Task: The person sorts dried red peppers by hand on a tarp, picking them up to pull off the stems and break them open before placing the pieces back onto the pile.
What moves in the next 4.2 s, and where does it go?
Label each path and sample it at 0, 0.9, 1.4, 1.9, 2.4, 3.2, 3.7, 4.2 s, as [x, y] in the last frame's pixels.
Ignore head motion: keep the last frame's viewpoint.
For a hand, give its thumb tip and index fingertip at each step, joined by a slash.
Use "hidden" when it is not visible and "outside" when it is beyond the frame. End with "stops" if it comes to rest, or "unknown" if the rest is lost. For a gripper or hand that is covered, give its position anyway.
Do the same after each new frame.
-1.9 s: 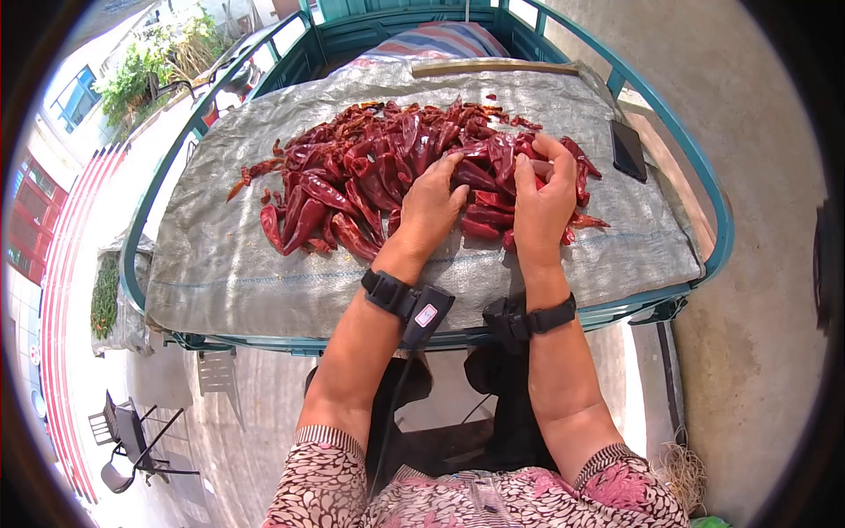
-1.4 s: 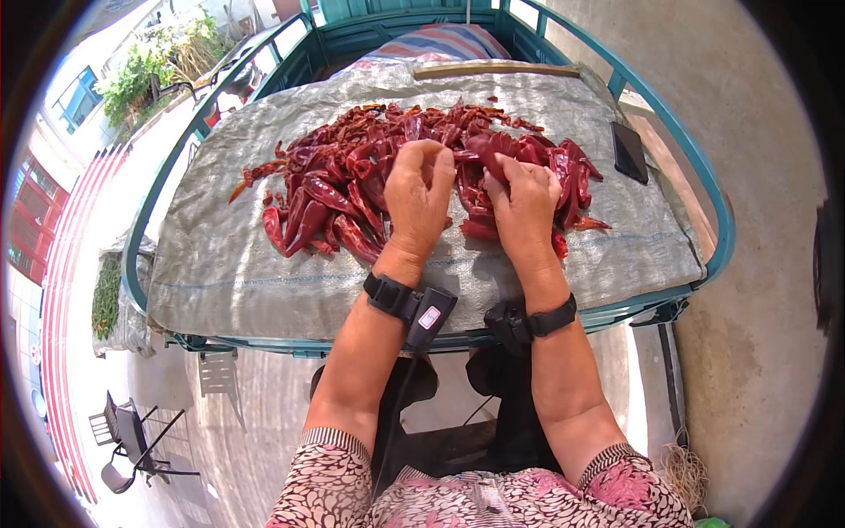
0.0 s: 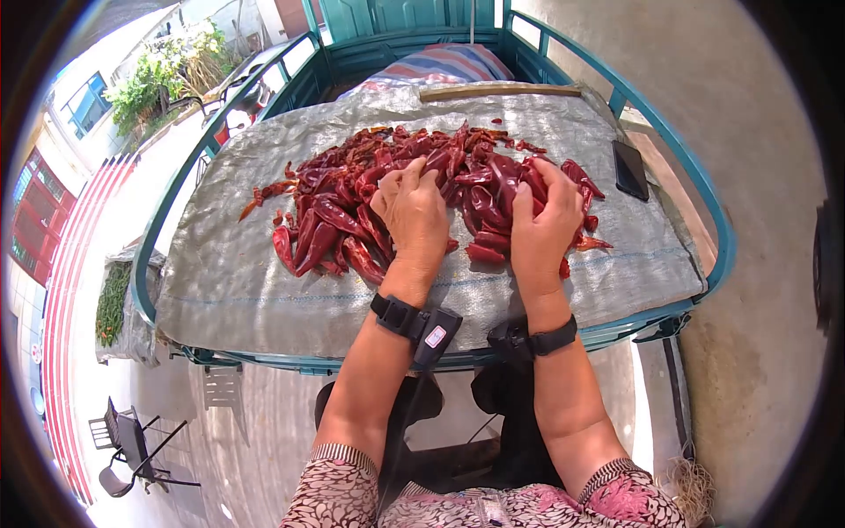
dried red pepper: hidden [437, 167] [441, 167] [493, 179] [492, 181] hidden hidden hidden
dried red pepper: hidden hidden hidden hidden hidden [486, 187] [480, 204] hidden
left hand: [434, 189]/[437, 172] [438, 201]/[439, 184] [440, 194]/[434, 192] [461, 188]/[459, 181] [456, 207]/[464, 176] [456, 210]/[450, 169] [454, 178]/[421, 140] [432, 197]/[424, 180]
right hand: [522, 186]/[537, 162] [518, 190]/[546, 159] [506, 197]/[521, 166] [503, 189]/[520, 163] [508, 189]/[522, 161] [498, 198]/[513, 166] [484, 201]/[502, 163] [498, 194]/[518, 162]

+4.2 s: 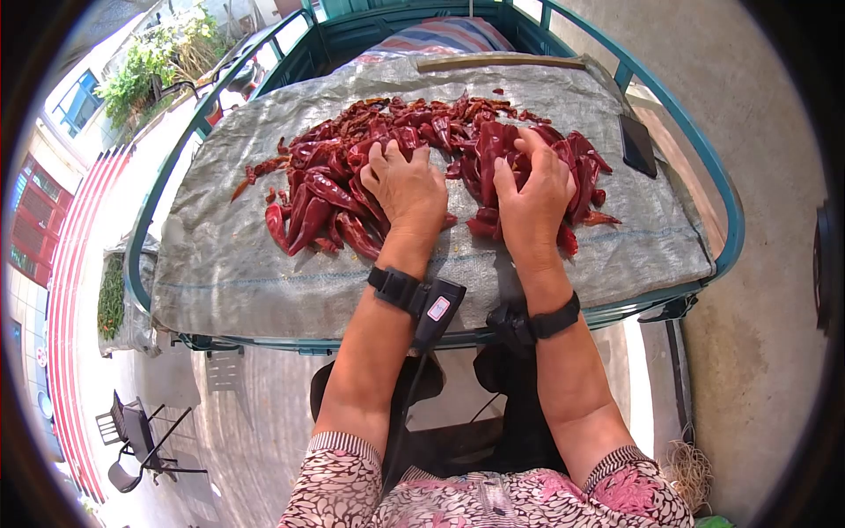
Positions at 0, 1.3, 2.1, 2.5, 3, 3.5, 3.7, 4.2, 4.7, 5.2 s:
dried red pepper: hidden hidden [443, 225] [443, 225] [443, 225] [443, 225] [443, 225] [443, 225] [424, 220] [381, 187]
left hand: [430, 168]/[422, 150] [433, 170]/[421, 164] [418, 145]/[406, 145] [408, 148]/[399, 131] [431, 138]/[429, 136] [408, 178]/[403, 167] [407, 182]/[402, 173] [436, 162]/[443, 153] [401, 227]/[395, 196] [372, 184]/[370, 169]
right hand: [501, 164]/[522, 130] [490, 167]/[499, 141] [503, 162]/[511, 141] [505, 161]/[517, 137] [464, 177]/[465, 153] [490, 165]/[491, 143] [493, 164]/[492, 145] [471, 168]/[485, 138] [479, 164]/[481, 134] [402, 196]/[393, 171]

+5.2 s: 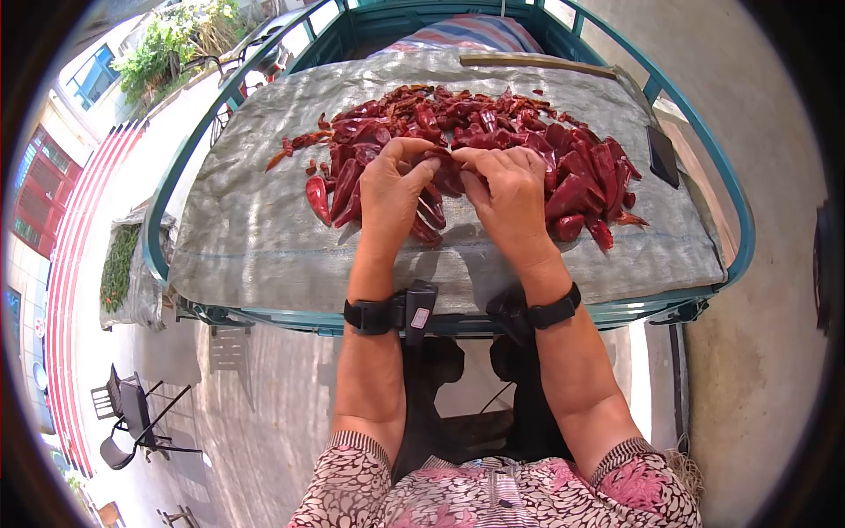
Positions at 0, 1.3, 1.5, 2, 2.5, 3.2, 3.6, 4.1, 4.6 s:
dried red pepper: hidden hidden hidden [439, 169] [472, 153] [462, 142] hidden hidden hidden
dried red pepper: hidden hidden hidden hidden hidden hidden hidden [436, 124] [432, 151]
left hand: [436, 162]/[433, 148] [425, 175]/[424, 159] [442, 193]/[443, 179] [452, 194]/[446, 181] [444, 173]/[444, 160] [452, 179]/[446, 176] [461, 197]/[455, 185] [463, 201]/[458, 191] [439, 161]/[406, 132]
right hand: [464, 177]/[459, 152] [478, 146]/[494, 118] [509, 143]/[520, 123] [511, 154]/[516, 132] [493, 159]/[499, 132] [485, 119]/[486, 101] [447, 121]/[419, 96] [454, 119]/[429, 110] [467, 143]/[434, 120]

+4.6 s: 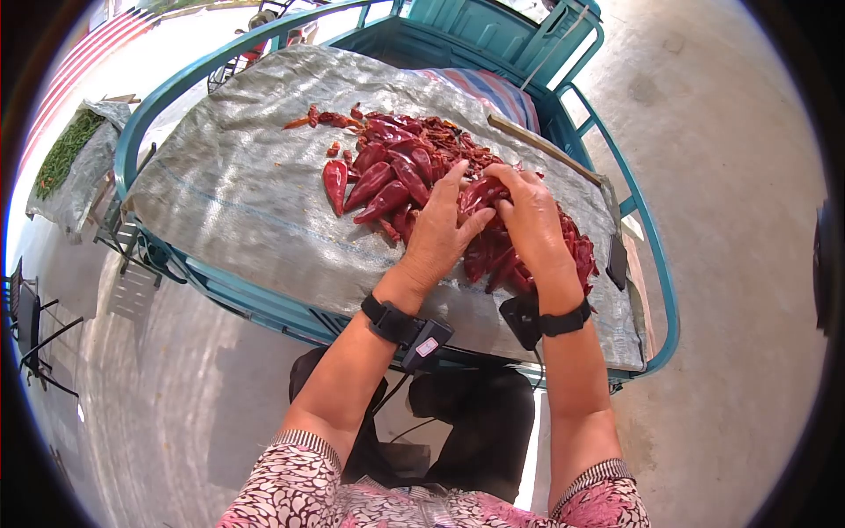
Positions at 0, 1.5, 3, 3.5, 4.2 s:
dried red pepper: hidden hidden hidden [435, 205] [506, 235]
left hand: [485, 208]/[466, 169] [462, 219]/[462, 204] [437, 236]/[409, 225] [414, 217]/[411, 214] [448, 238]/[444, 219]
right hand: [504, 201]/[490, 171] [532, 238]/[534, 222] [533, 234]/[547, 216] [521, 238]/[529, 223] [535, 232]/[542, 220]

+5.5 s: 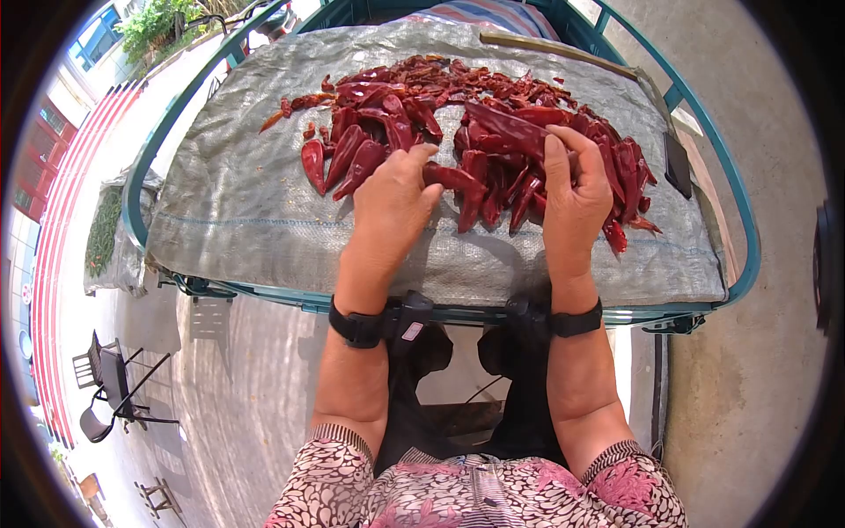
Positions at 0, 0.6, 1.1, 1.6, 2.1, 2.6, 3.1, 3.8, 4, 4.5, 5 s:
long dried red pepper: [452, 178] [450, 134] [527, 115] [532, 117] hidden hidden hidden hidden hidden hidden hidden
dried red pepper: hidden hidden hidden [480, 166] [464, 143] hidden hidden hidden hidden hidden hidden
dried red pepper: hidden hidden hidden hidden hidden hidden hidden [449, 163] [466, 142] [501, 132] hidden
dried red pepper: hidden hidden hidden hidden hidden hidden hidden hidden hidden [429, 110] [486, 131]
left hand: [431, 183]/[431, 155] [471, 142]/[474, 155] [419, 167]/[414, 156] [449, 178]/[453, 168] [402, 172]/[394, 149] [442, 157]/[440, 137] [423, 177]/[421, 165] [428, 169]/[427, 156] [408, 155]/[410, 139] [417, 118]/[420, 91] [480, 134]/[479, 121]
right hand: [548, 140]/[552, 128] [482, 176]/[488, 143] [554, 138]/[568, 115] [496, 159]/[506, 146] [503, 146]/[516, 117] [470, 157]/[478, 137] [516, 141]/[526, 126] [470, 173]/[471, 152] [490, 156]/[493, 135] [522, 153]/[521, 131] [509, 151]/[509, 132]

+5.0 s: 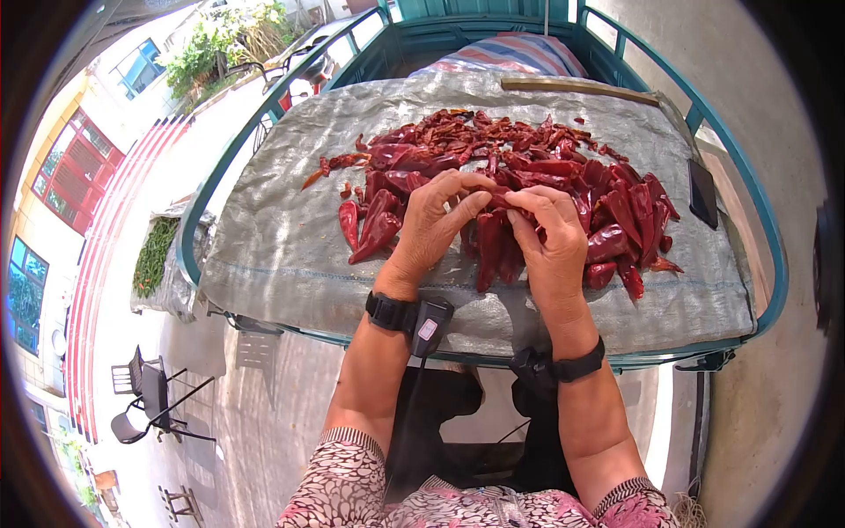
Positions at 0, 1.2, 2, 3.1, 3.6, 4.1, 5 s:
dried red pepper: hidden hidden hidden [408, 202] [437, 225] [448, 228] [448, 228]
left hand: [488, 198]/[489, 185] [478, 200]/[474, 182] [400, 221]/[382, 191] [406, 199]/[412, 188] [430, 209]/[431, 198] [379, 234]/[364, 220] [398, 229]/[394, 216]
right hand: [516, 212]/[513, 196] [518, 204]/[536, 160] [534, 204]/[543, 173] [502, 210]/[495, 185] [481, 212]/[477, 198] [499, 205]/[501, 187] [508, 203]/[523, 175]

